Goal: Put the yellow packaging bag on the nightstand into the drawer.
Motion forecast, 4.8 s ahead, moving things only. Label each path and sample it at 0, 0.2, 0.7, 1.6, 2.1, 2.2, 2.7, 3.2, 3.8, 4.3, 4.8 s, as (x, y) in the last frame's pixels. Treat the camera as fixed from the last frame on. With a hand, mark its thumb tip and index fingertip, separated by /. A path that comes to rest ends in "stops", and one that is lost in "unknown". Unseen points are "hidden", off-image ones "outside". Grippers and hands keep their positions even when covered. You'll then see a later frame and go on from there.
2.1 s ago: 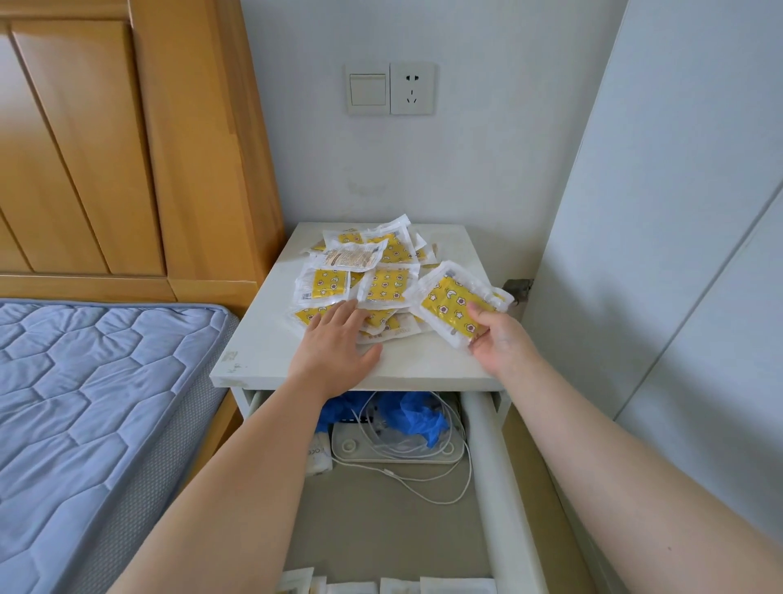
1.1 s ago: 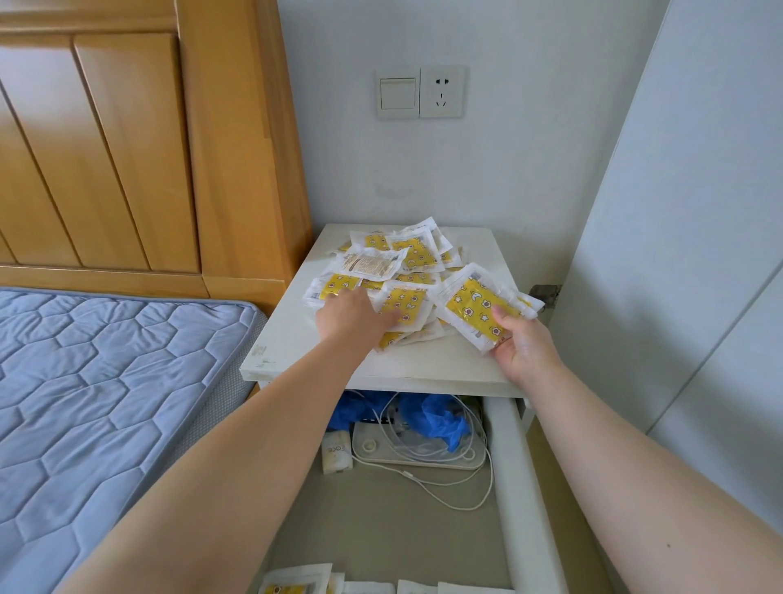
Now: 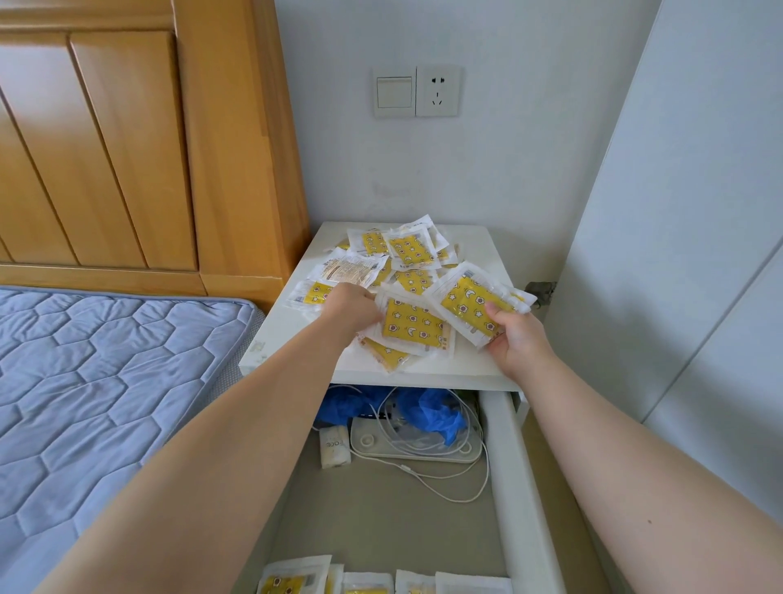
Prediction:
bunch of yellow-and-white packets: (475, 304) (469, 310) (427, 395) outside outside stops
bunch of yellow-and-white packets: (414, 323) (424, 332) (397, 427) (336, 483) (354, 479) (367, 475) (390, 465) (407, 486) outside outside (439, 544)
left hand: (377, 315)/(375, 306) (385, 326)/(388, 323) (354, 421)/(362, 418) (306, 464)/(321, 454) (317, 462)/(328, 457) (330, 462)/(337, 458) (348, 446)/(351, 451) (366, 484)/(380, 483) (376, 586)/(387, 562) (375, 580)/(383, 564) (390, 463)/(405, 458)
right hand: (478, 307)/(484, 293) (471, 308)/(481, 292) (434, 381)/(442, 363) outside/(371, 558) (378, 488)/(382, 447) (389, 462)/(422, 432) (403, 451)/(405, 450) (403, 472)/(406, 438) outside/(417, 570) outside/(425, 589) (423, 475)/(416, 472)

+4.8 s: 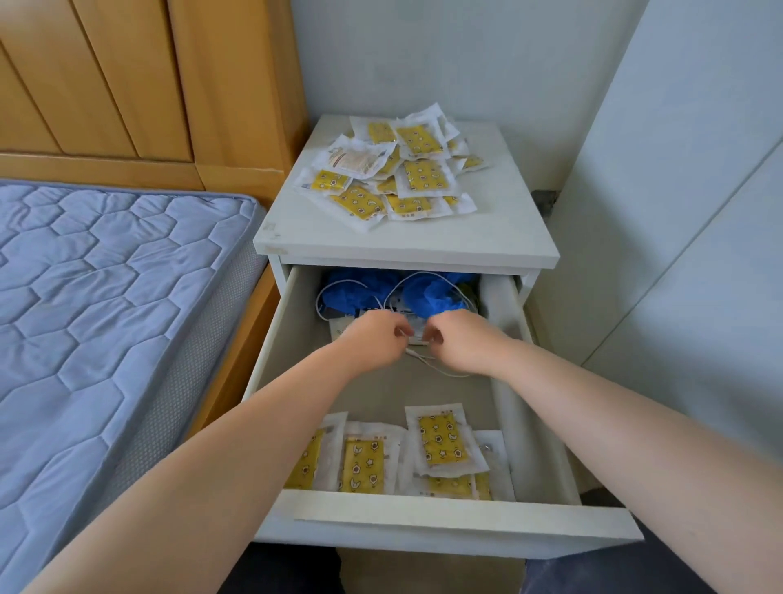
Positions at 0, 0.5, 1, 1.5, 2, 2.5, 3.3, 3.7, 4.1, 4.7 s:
bunch of yellow-and-white packets: (425, 175) (425, 175) (425, 175) (425, 175) (441, 181) (470, 158) (418, 196) (413, 197) (419, 193) (461, 175)
left hand: (401, 331)/(414, 330) (367, 212)/(371, 191) (384, 199)/(368, 180) (381, 198)/(365, 170) (385, 205)/(367, 172) (385, 204)/(368, 173) (398, 212)/(379, 179) stops
right hand: (432, 340)/(424, 341) (447, 220)/(455, 198) (428, 190)/(441, 164) (437, 190)/(442, 178) (441, 167)/(478, 170) (464, 164)/(479, 158) (416, 191)/(434, 185) (400, 190)/(414, 187) (412, 193)/(423, 189) (461, 183)/(456, 174)

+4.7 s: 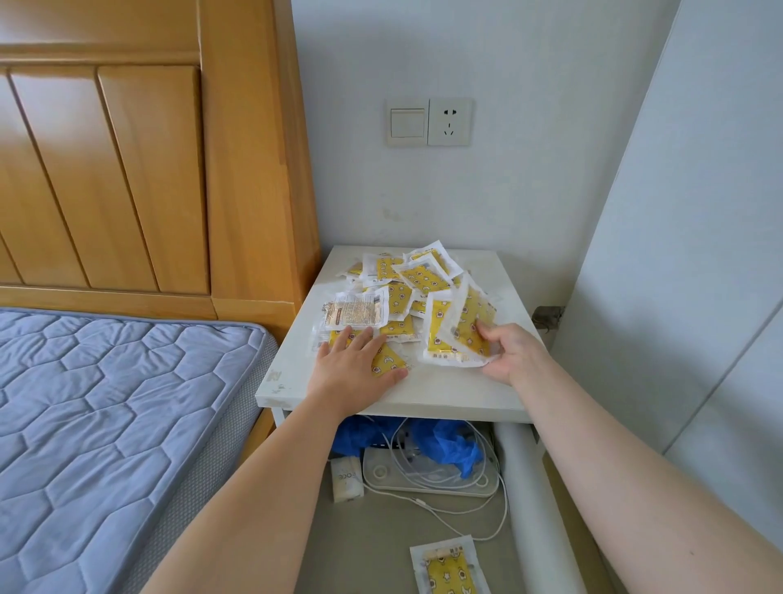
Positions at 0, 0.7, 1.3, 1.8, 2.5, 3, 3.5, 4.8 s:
bunch of yellow-and-white packets: (466, 322) (467, 333) (466, 330) (465, 330) (463, 330) (464, 331) (461, 326) (520, 449)
bunch of yellow-and-white packets: (352, 312) (362, 315) (365, 312) (342, 311) (355, 339) (355, 335) (345, 329) (458, 469)
left hand: (404, 363)/(384, 327) (381, 346)/(366, 309) (384, 335)/(361, 315) (347, 304)/(335, 309) (374, 349)/(326, 329) (364, 354)/(321, 320) (354, 344)/(327, 329) (457, 470)/(455, 451)
right hand: (467, 332)/(462, 322) (460, 334)/(471, 321) (465, 331)/(481, 314) (463, 326)/(478, 314) (463, 331)/(478, 318) (464, 333)/(478, 319) (462, 331)/(474, 317) (522, 455)/(526, 433)

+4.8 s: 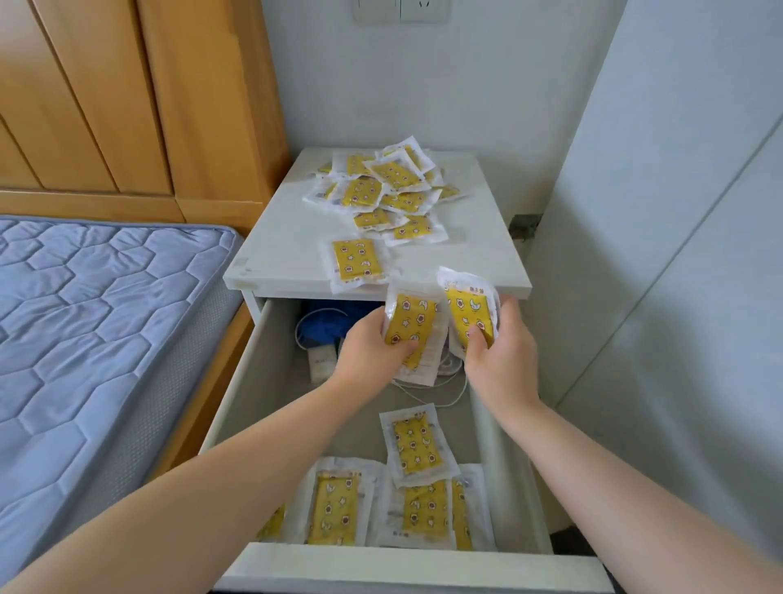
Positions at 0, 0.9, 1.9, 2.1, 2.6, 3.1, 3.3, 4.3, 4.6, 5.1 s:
bunch of yellow-and-white packets: (470, 314) (425, 506) (419, 521) (419, 521) (408, 489) (382, 425) (389, 433) (403, 514) (401, 517) (397, 511)
bunch of yellow-and-white packets: (411, 328) (355, 384) (348, 388) (350, 393) (363, 421) (357, 509) (365, 500) (345, 516) (342, 515) (335, 502)
left hand: (415, 339)/(414, 323) (356, 388)/(351, 373) (350, 394)/(346, 372) (347, 396)/(345, 384) (357, 425)/(368, 414) (352, 466)/(356, 458) (370, 443)/(370, 415) (388, 514)/(401, 460) (386, 513)/(386, 468) (369, 497)/(385, 457)
right hand: (472, 321)/(478, 302) (440, 473)/(444, 460) (398, 535)/(408, 457) (402, 519)/(419, 468) (385, 432)/(415, 398) (371, 467)/(370, 454) (420, 449)/(410, 424) (413, 519)/(434, 484) (418, 528)/(432, 493) (429, 515)/(429, 480)

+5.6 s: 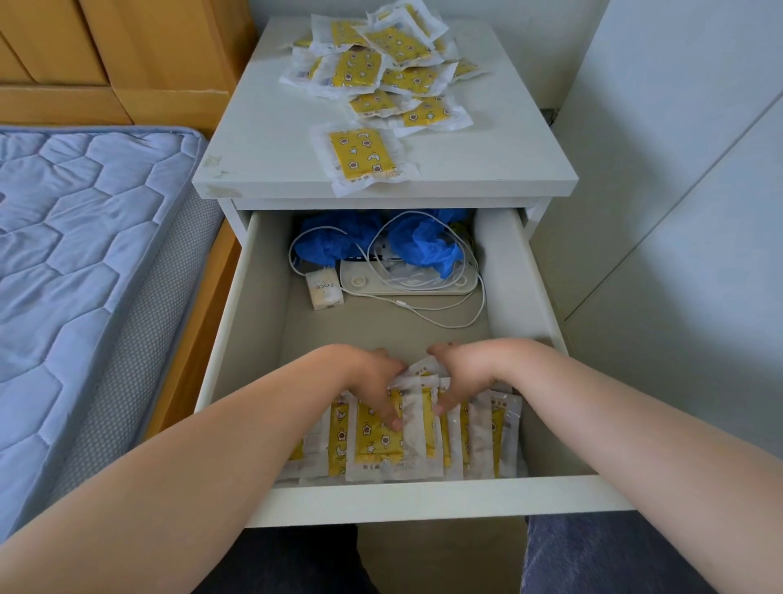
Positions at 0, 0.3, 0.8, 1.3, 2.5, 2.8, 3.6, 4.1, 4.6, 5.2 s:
bunch of yellow-and-white packets: (380, 429) (378, 428) (370, 430) (363, 431) (362, 420) stops
yellow-and-white packet: (361, 153) (361, 153) (361, 153) (361, 153) (361, 153) (361, 149) (327, 126) (330, 121) (308, 119) (314, 120)
yellow-and-white packet: (426, 113) (426, 113) (426, 113) (426, 113) (426, 113) (426, 113) (449, 84) (335, 132) hidden hidden
bunch of yellow-and-white packets: (373, 103) (373, 103) (373, 103) (373, 103) (373, 103) (373, 103) (373, 103) (373, 103) (366, 104) (426, 111)
left hand: (404, 425)/(407, 368) (395, 420)/(402, 382) (377, 400)/(379, 358) (363, 408)/(350, 385) (372, 148)/(333, 104) (380, 149)/(332, 94) (298, 123)/(310, 105) (303, 94)/(305, 103) (288, 113)/(229, 62) (296, 115)/(243, 56)
right hand: (436, 413)/(429, 350) (429, 421)/(441, 389) (411, 424)/(422, 386) (391, 418)/(389, 372) (426, 145)/(443, 97) (422, 139)/(431, 105) (469, 89)/(450, 53) (377, 143)/(330, 118) (372, 112)/(351, 80) (447, 80)/(464, 115)

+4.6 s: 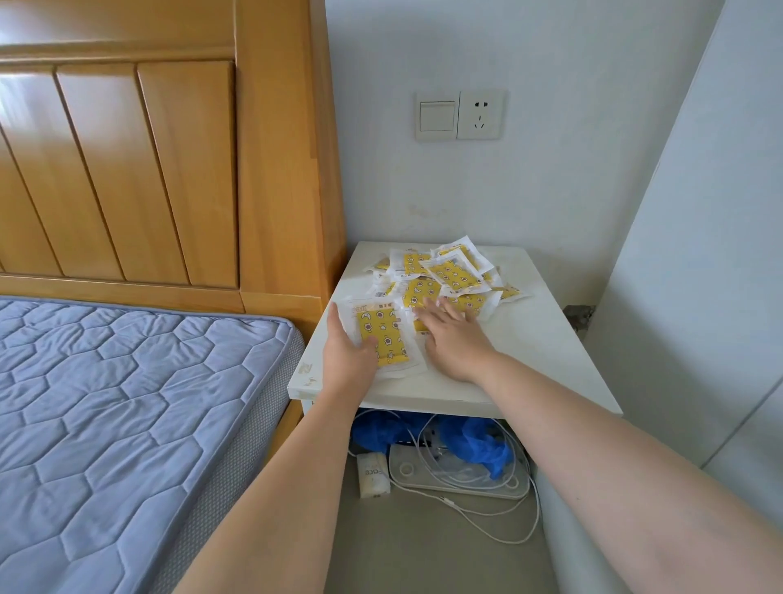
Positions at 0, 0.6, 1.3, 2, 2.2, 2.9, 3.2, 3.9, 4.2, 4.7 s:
yellow-and-white packet: (382, 336) (386, 337) (391, 338) (429, 369) (425, 419) (379, 469) (382, 474) (414, 516) (436, 542) outside
bunch of yellow-and-white packets: (428, 323) (479, 341) (519, 341) (510, 372) (503, 401) outside outside stops
left hand: (369, 336)/(333, 300) (375, 339)/(344, 298) (375, 340)/(346, 296) (413, 373)/(385, 314) (407, 426)/(387, 361) (360, 469)/(361, 447) (365, 473)/(366, 450) (404, 517)/(407, 496) (397, 518)/(400, 518) outside
right hand: (433, 332)/(418, 306) (496, 321)/(511, 347) (498, 343)/(515, 341) (489, 362)/(518, 357) (493, 393)/(508, 389) outside outside (419, 503)/(430, 486) (446, 525)/(442, 510) outside

